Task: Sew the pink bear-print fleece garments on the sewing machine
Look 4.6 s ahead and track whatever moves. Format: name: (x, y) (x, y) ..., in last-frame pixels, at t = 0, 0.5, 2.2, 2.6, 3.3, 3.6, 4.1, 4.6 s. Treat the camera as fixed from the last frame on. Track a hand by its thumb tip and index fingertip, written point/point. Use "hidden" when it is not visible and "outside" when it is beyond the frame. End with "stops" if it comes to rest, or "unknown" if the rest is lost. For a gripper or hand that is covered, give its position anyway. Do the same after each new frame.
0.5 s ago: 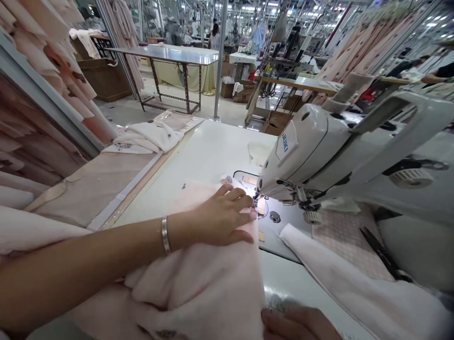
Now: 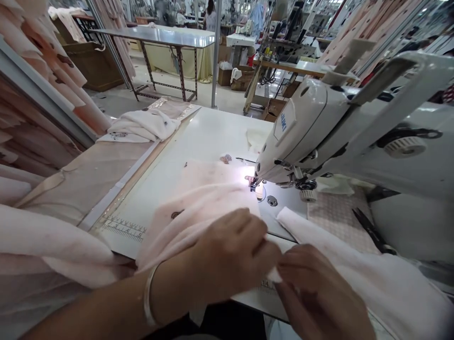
pink bear-print fleece garment: (199, 217) (203, 196) hidden (177, 235) (182, 229) (181, 233) (185, 214) (189, 216)
left hand: (264, 263)/(264, 266) (251, 266)/(254, 232) unknown
right hand: (280, 277)/(276, 280) (265, 248)/(253, 237) unknown

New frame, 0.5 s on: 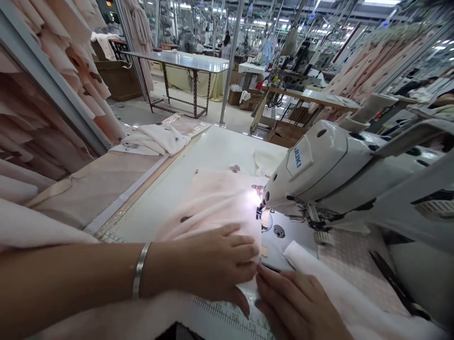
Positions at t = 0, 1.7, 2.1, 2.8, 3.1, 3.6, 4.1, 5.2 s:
pink bear-print fleece garment: (206, 219) hidden (175, 269) (179, 256) (178, 260) (185, 238) (189, 240) (199, 233)

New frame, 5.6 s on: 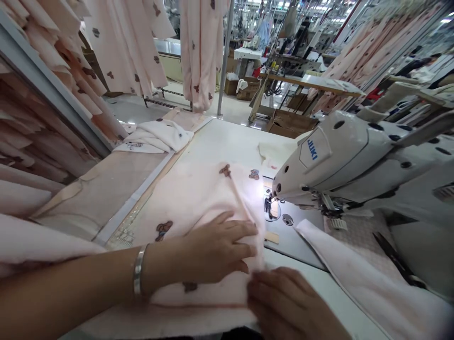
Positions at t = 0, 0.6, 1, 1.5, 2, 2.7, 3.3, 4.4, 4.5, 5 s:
pink bear-print fleece garment: (202, 222) (188, 257) (184, 263) (187, 268) (206, 273) outside hidden hidden (170, 303) (187, 252)
left hand: (253, 251)/(258, 242) (244, 249)/(240, 232) (244, 281)/(222, 261) (249, 283)/(223, 276) unknown
right hand: (267, 301)/(254, 294) (261, 243)/(248, 246) (257, 237)/(248, 244) (245, 238)/(247, 254) (252, 227)/(249, 236) (245, 254)/(233, 259) unknown

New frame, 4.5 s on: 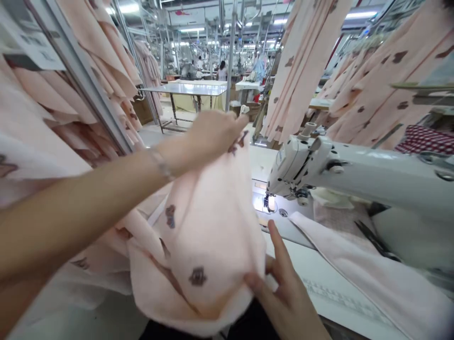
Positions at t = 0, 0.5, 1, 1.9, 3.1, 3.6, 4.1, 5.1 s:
pink bear-print fleece garment: (206, 236) (208, 232) (211, 234) (211, 225) (214, 227) (216, 227) (212, 220) (224, 211)
left hand: (232, 138)/(233, 134) (245, 218)/(248, 210) (250, 210)/(249, 215) (239, 208)/(246, 203) (254, 217)/(251, 218) (253, 219)/(248, 219) (251, 233)/(254, 227) (268, 224)/(270, 209)
right hand: (254, 276)/(272, 233) (261, 263)/(252, 261) (262, 256)/(257, 256) (265, 263)/(255, 256) (254, 265)/(244, 260) (264, 273)/(254, 268) (263, 269)/(256, 265) (274, 241)/(267, 240)

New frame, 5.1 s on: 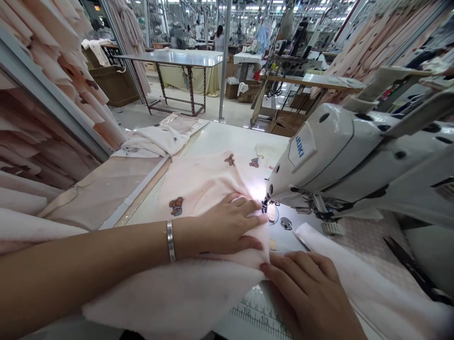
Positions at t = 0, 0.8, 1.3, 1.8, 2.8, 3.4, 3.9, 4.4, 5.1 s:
pink bear-print fleece garment: (202, 222) (202, 222) (197, 215) (196, 234) (164, 219) (176, 224) (179, 214) (180, 220) (187, 221)
left hand: (265, 246)/(268, 219) (256, 260)/(265, 247) (259, 211)/(255, 209) (240, 269)/(254, 255) (229, 231)/(226, 231) (229, 223)/(243, 210) (238, 254)/(244, 246) (253, 263)/(244, 248) (257, 249)/(251, 249)
right hand: (272, 278)/(262, 271) (278, 282)/(263, 271) (272, 228)/(264, 222) (157, 278)/(138, 241) (244, 272)/(250, 269) (249, 266)/(258, 249) (251, 272)/(263, 266) (268, 247)/(271, 257) (296, 238)/(297, 245)

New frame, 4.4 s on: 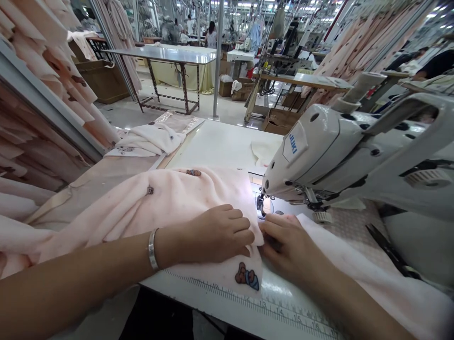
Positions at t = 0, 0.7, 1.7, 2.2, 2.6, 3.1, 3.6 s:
pink bear-print fleece garment: (181, 217) (188, 218) (186, 212) (185, 200) (190, 193) (205, 243) (205, 270)
left hand: (252, 254)/(244, 241) (255, 241)/(250, 242) (251, 250)/(261, 238) (254, 227)/(262, 217) (252, 206)/(255, 208) (253, 286)/(270, 279) (256, 245)/(257, 224)
right hand: (265, 239)/(268, 248) (291, 230)/(292, 236) (282, 221)/(282, 225) (280, 208)/(279, 209) (281, 208)/(281, 208) (269, 221)/(276, 227) (300, 221)/(296, 218)

